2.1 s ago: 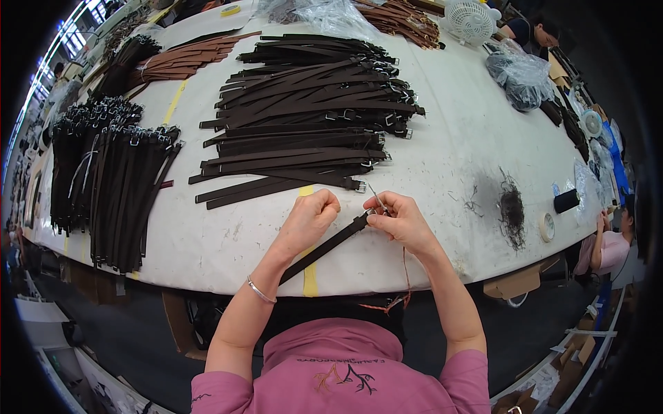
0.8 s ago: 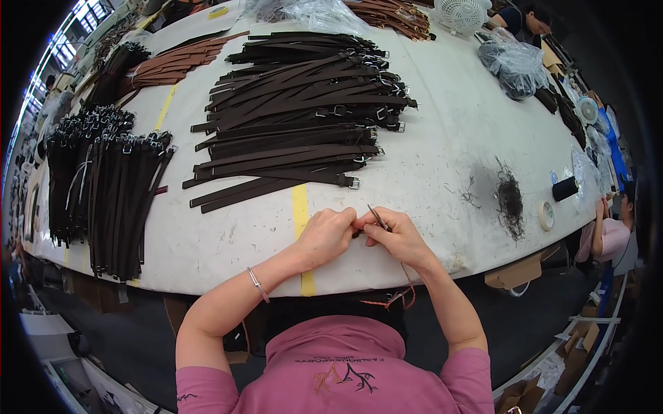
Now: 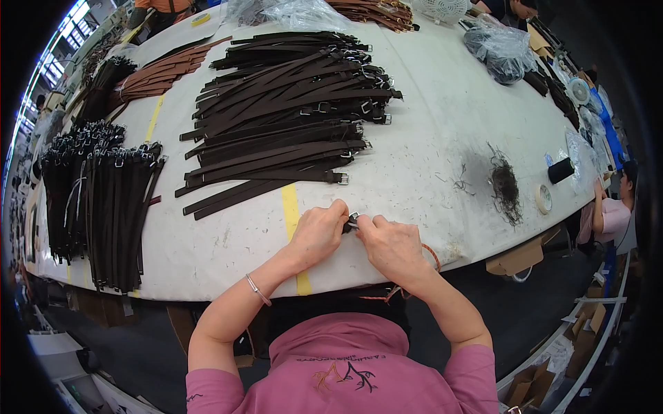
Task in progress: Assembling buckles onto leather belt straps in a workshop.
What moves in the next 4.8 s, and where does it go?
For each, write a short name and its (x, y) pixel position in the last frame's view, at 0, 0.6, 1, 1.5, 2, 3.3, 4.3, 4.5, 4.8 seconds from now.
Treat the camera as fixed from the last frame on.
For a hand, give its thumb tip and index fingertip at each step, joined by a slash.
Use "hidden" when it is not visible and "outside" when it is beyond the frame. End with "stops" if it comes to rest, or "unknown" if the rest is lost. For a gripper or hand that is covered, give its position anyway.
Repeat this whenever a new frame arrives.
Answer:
metal thread snips with orange cord: (357, 227) (359, 212) (362, 211) (360, 231) (353, 226) stops
left hand: (343, 217)/(342, 216) (345, 203)/(344, 203) (328, 221)/(325, 214) (337, 225)/(335, 221) (334, 225)/(335, 221) (331, 217)/(331, 214) stops
right hand: (366, 233)/(368, 229) (373, 219)/(370, 215) (372, 220)/(371, 218) (361, 237)/(370, 227) (356, 235)/(365, 232) stops

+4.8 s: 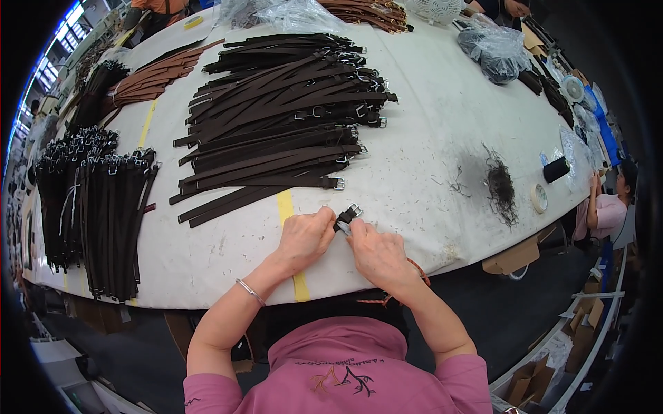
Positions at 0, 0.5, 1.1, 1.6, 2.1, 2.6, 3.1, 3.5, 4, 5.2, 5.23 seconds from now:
metal thread snips with orange cord: (347, 230) (360, 217) (353, 219) (348, 221) (362, 213) (353, 212) (517, 169) (492, 161) (352, 187) (353, 199) (355, 196)
dark brown belt with silver buckle: (297, 258) (295, 256) (289, 260) (284, 262) (283, 266) (283, 266) (279, 255) (273, 253) (277, 259) stops
dark brown belt with silver buckle: (262, 181) (262, 181) (262, 181) (262, 181) (262, 181) (262, 181) (262, 181) (262, 181) (260, 180) (275, 231) (275, 232)
left hand: (330, 225)/(328, 222) (312, 198)/(311, 213) (314, 242)/(312, 240) (312, 217)/(314, 222) (328, 197)/(349, 210) (316, 178)/(357, 202) (312, 238)/(312, 229) (308, 242)/(314, 228) (303, 195)/(300, 186) (286, 236)/(260, 227) (287, 239)/(266, 229)
right hand: (353, 237)/(360, 235) (355, 229)/(356, 207) (349, 229)/(347, 209) (336, 233)/(336, 216) (348, 211)/(349, 206) (354, 213)/(354, 204) (510, 168)/(516, 164) (483, 163)/(485, 165) (348, 194)/(347, 179) (350, 209)/(354, 198) (351, 208)/(354, 199)

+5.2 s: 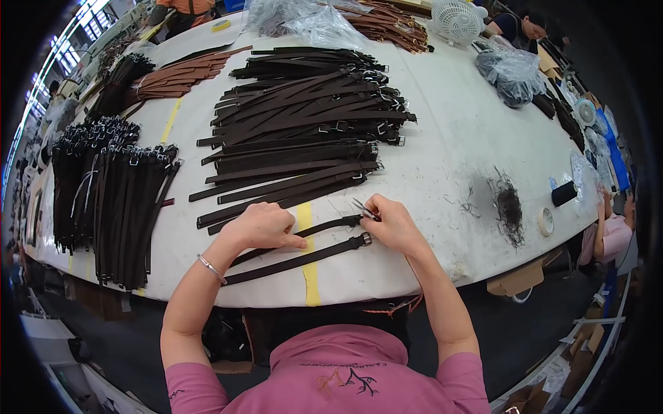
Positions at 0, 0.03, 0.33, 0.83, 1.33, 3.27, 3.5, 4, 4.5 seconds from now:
metal thread snips with orange cord: (368, 212) (370, 210) (368, 197) (367, 214) (363, 217) (361, 210) stops
dark brown belt with silver buckle: (290, 237) (290, 237) (283, 237) (286, 238) (288, 238) (299, 240) (299, 240) (300, 240) (304, 242)
left hand: (300, 242)/(276, 232) (302, 246)/(282, 235) (355, 232)/(350, 209) (349, 216)/(347, 214) (349, 208)/(346, 207) (343, 206)/(342, 201) (343, 206)/(342, 200) (346, 203)/(346, 201) (348, 197)/(343, 200)

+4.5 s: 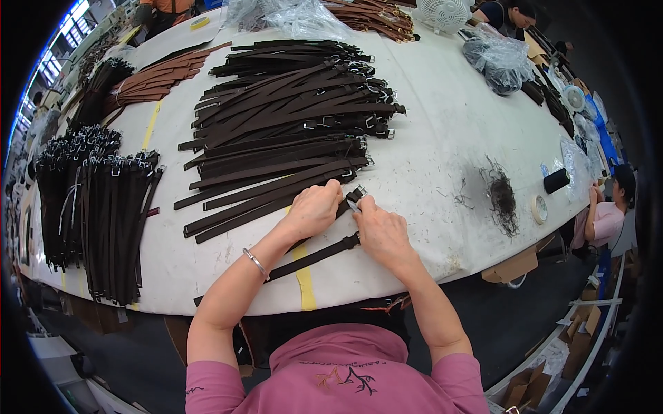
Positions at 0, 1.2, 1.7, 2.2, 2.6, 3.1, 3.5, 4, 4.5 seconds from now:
metal thread snips with orange cord: (354, 207) (362, 199) (353, 207) (355, 208) (361, 201) (367, 199) (361, 191) (368, 192) (359, 196)
dark brown belt with silver buckle: (296, 244) (293, 243) (293, 244) (290, 240) (280, 230) (288, 244) stops
left hand: (339, 194)/(333, 197) (338, 190)/(332, 198) (337, 192)/(332, 193) (336, 192)/(332, 192) (331, 196)/(327, 199) (333, 216)/(334, 208) (349, 221)/(341, 213) (340, 208)/(338, 206) (345, 210)/(340, 207)
right hand: (359, 216)/(369, 214) (358, 211)/(369, 193) (354, 216)/(367, 212) (359, 215)/(371, 208) (362, 213)/(363, 197) (361, 211)/(368, 204) (358, 206)/(370, 204) (359, 207)/(367, 206) (353, 208)/(363, 200)

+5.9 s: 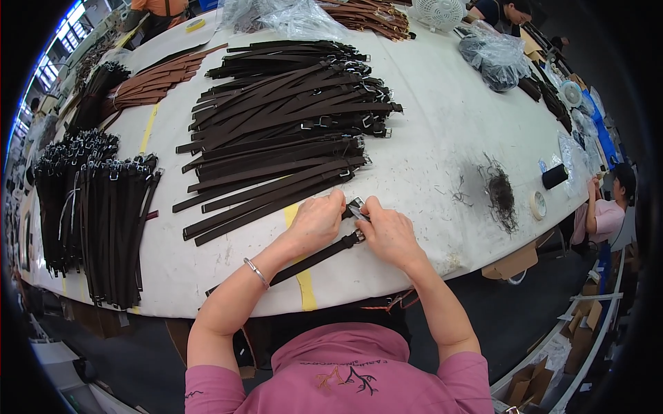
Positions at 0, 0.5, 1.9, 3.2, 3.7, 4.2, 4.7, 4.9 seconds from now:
left hand: (340, 208)/(336, 207) (335, 204)/(330, 206) (336, 214)/(334, 213) (336, 224)/(330, 220) stops

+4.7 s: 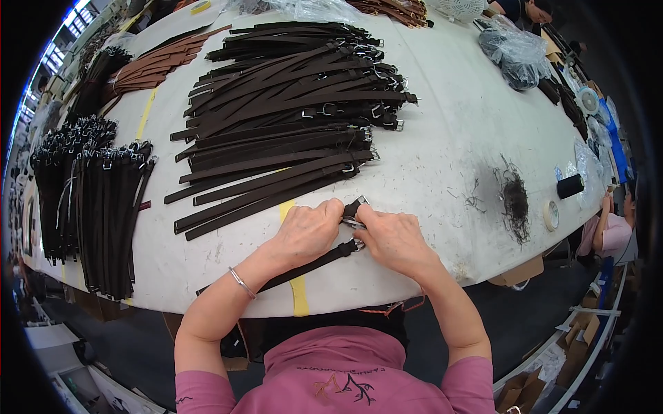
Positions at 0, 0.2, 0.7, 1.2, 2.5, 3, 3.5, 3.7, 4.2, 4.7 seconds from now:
metal thread snips with orange cord: (355, 224) (355, 222) (389, 241) (373, 246) (410, 184) (365, 195) (371, 197) (373, 186) (378, 194) (374, 203)
dark brown belt with silver buckle: (289, 244) (289, 244) (263, 284) stops
dark brown belt with silver buckle: (267, 201) (267, 201) (267, 201) (267, 201) (264, 202) (266, 240) (269, 242) (272, 246) (268, 246) (267, 245)
left hand: (334, 221)/(331, 215) (334, 220)/(331, 214) (345, 187)/(339, 190) (389, 187)/(402, 174) (299, 196)/(299, 192) (298, 233)/(302, 220) (300, 234)/(311, 212) (306, 235)/(312, 215) (340, 219)/(333, 207) (337, 215)/(330, 200)
right hand: (359, 233)/(369, 223) (360, 230)/(370, 222) (384, 253)/(394, 239) (382, 254)/(378, 238) (403, 184)/(409, 182) (362, 213)/(358, 196) (355, 213)/(348, 200) (355, 206)/(354, 198) (356, 212)/(356, 191) (351, 214)/(354, 205)

